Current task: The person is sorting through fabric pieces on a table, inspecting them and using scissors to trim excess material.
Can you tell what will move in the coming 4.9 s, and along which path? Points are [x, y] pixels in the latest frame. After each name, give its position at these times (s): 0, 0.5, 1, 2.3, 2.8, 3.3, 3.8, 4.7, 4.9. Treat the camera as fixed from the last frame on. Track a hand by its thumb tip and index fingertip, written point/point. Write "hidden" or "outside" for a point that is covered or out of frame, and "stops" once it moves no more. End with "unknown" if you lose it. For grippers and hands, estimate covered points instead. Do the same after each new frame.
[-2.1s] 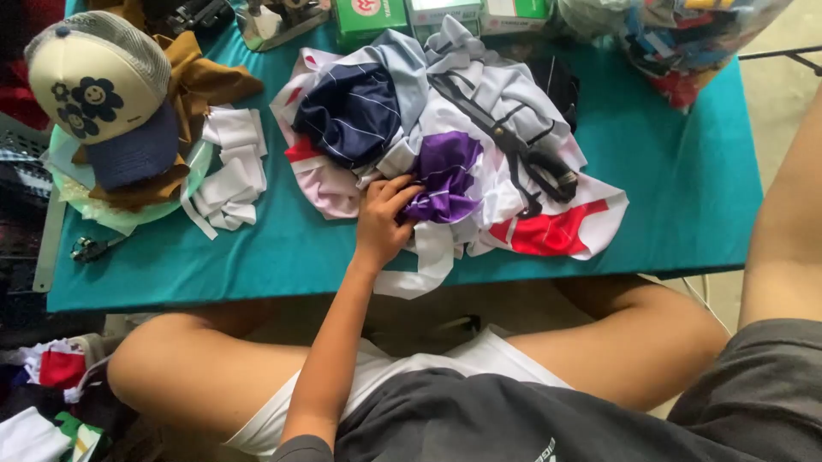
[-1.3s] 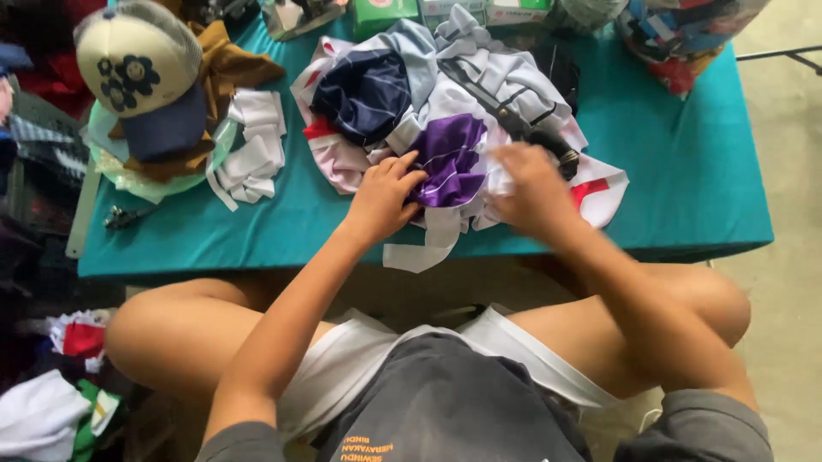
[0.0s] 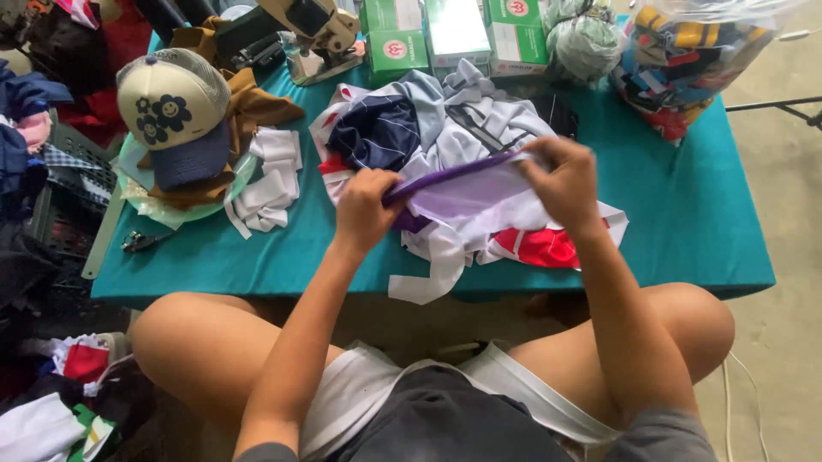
purple pinstriped fabric with white edging: [460, 190] [454, 189] [433, 199] [444, 212] [452, 213] [449, 232] [459, 229] [441, 215] [452, 211]
left hand: [410, 196]/[407, 180] [403, 187]/[404, 177] [410, 173]/[417, 180] [410, 181]/[413, 199] [427, 209]/[414, 181] [435, 215]/[429, 188] [448, 229]/[450, 218] [403, 173]/[420, 175] [404, 168]/[419, 179]
right hand: [516, 162]/[514, 152] [521, 190]/[518, 186] [459, 212]/[465, 199] [454, 198]/[456, 181] [483, 191]/[501, 186] [464, 227]/[466, 225] [465, 224]/[478, 214] [474, 191]/[481, 186] [475, 189]/[483, 179]

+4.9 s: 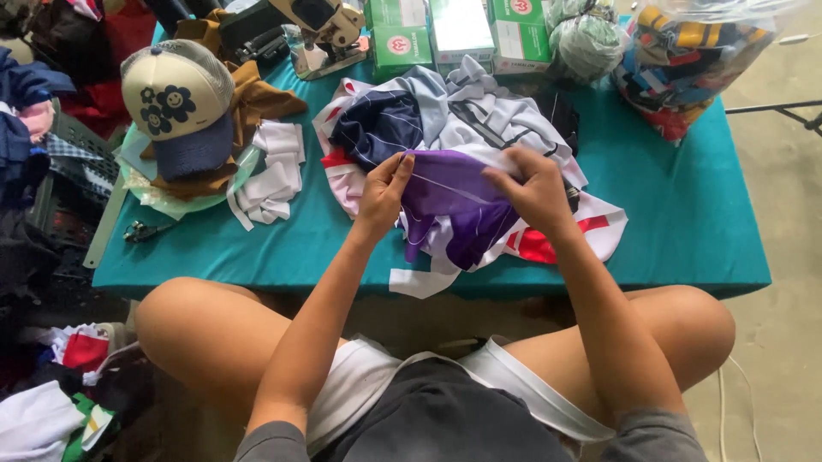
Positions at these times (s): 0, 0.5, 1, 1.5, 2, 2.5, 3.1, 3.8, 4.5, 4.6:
purple pinstriped fabric with white edging: [455, 203] [444, 209] [515, 172] [482, 210] [459, 133] [454, 160] [449, 164] [445, 162] [444, 165] [442, 167]
large black scissors: [501, 144] [501, 144] [501, 144] [501, 144] [501, 144] [501, 144] [539, 155] [538, 125] [481, 201] [480, 192]
left hand: [409, 157]/[424, 169] [423, 166]/[405, 130] [455, 197]/[456, 199] [456, 197]/[454, 216] [413, 91]/[397, 121] [409, 137]/[410, 144] [401, 138]/[404, 143] [395, 140]/[400, 143] [401, 155]/[401, 157] [403, 156]/[402, 163]
right hand: [480, 178]/[488, 169] [468, 220]/[475, 229] [531, 166]/[515, 148] [494, 177]/[495, 181] [498, 88]/[488, 87] [545, 177]/[552, 164] [532, 202]/[544, 162] [555, 193]/[573, 205] [519, 227]/[509, 261] [516, 228]/[492, 256]

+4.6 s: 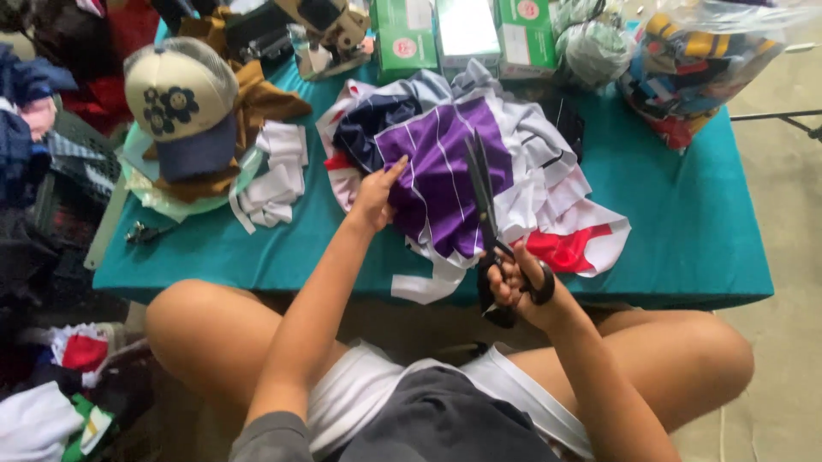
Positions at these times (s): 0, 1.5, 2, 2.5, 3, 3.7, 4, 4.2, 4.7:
purple pinstriped fabric with white edging: [444, 175] [447, 169] [460, 169] [453, 171] [457, 172] [463, 179] stops
large black scissors: [489, 228] [457, 251] [461, 215] [445, 223] [446, 230] [458, 247] [455, 237] stops
left hand: [406, 162]/[405, 169] [396, 127]/[409, 141] [427, 154]/[440, 146] [419, 143]/[420, 162] [417, 150]/[424, 171] [428, 163]/[431, 172] [419, 151]/[429, 159] [425, 152]/[426, 173] [415, 146]/[426, 171]
right hand: [518, 239]/[493, 265] [462, 296]/[450, 283] [457, 257]/[451, 254] [441, 275]/[445, 249] [429, 281]/[435, 264] [451, 286]/[440, 274] [448, 284]/[441, 271] stops

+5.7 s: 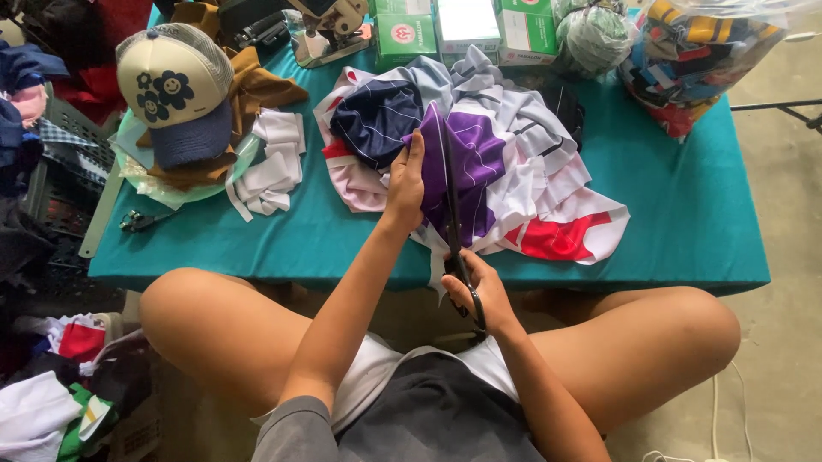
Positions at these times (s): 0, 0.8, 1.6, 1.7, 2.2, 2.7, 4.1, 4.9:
purple pinstriped fabric with white edging: [462, 167] [461, 168] [466, 168] [466, 168] [467, 170] [469, 169] [476, 177] [484, 183]
large black scissors: [453, 223] [452, 223] [460, 219] [461, 219] [461, 221] [460, 220] [476, 210] [480, 205]
left hand: [410, 135]/[427, 137] [410, 129]/[429, 133] [431, 141]/[446, 134] [429, 140]/[447, 136] [429, 141]/[448, 136] [429, 140]/[449, 137] [450, 159]/[464, 148] [455, 178]/[475, 171]
right hand: [441, 277]/[443, 260] [437, 274]/[441, 265] [445, 270]/[446, 252] [446, 270]/[446, 252] [444, 266]/[446, 255] [441, 266]/[445, 259] [455, 254]/[457, 260] [465, 255]/[458, 268]

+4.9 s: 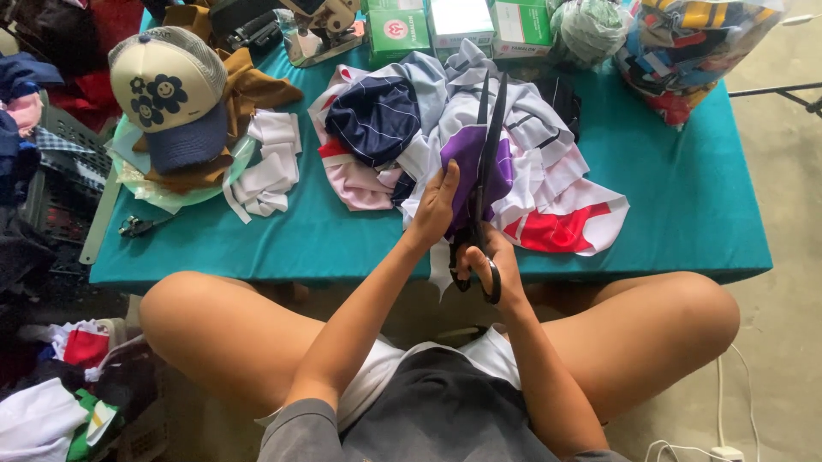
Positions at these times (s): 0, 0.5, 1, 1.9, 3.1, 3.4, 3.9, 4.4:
purple pinstriped fabric with white edging: [482, 175] [482, 176] [481, 176] [478, 236] stops
large black scissors: [478, 196] [477, 193] [477, 190] [480, 152] [489, 170] stops
purple and white fabric strip: hidden hidden hidden [425, 169] [533, 139] [520, 183] [452, 193] [460, 206]
left hand: [453, 171]/[472, 164] [454, 173]/[472, 167] [459, 169]/[479, 162] [429, 151]/[439, 151] [419, 184]/[417, 171] [446, 198]/[441, 172] [445, 176]/[438, 176] [472, 217]/[445, 212]
right hand: [464, 248]/[457, 261] [465, 243]/[461, 259] [461, 239]/[465, 253] [493, 202]/[511, 181] [673, 76]/[657, 78] [557, 124]/[557, 117] [467, 183]/[456, 198] [464, 195]/[461, 193]

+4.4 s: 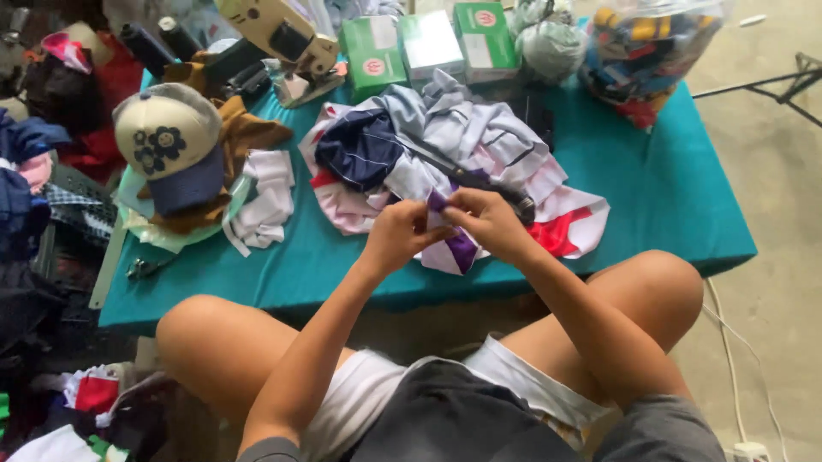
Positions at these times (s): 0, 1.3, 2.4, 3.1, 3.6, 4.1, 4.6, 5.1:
left hand: [453, 230]/[428, 228] [436, 212]/[435, 202] [433, 211]/[437, 196] [435, 193]/[435, 178] [434, 192]/[432, 171] [440, 200]/[439, 190] [433, 199]/[431, 192] [416, 188]/[431, 168]
right hand: [444, 211]/[441, 209] [448, 199]/[440, 195] [460, 204]/[444, 196] [455, 189]/[450, 167] [445, 198]/[448, 180] [454, 189]/[452, 184] [452, 197]/[448, 189] [457, 199]/[447, 203]

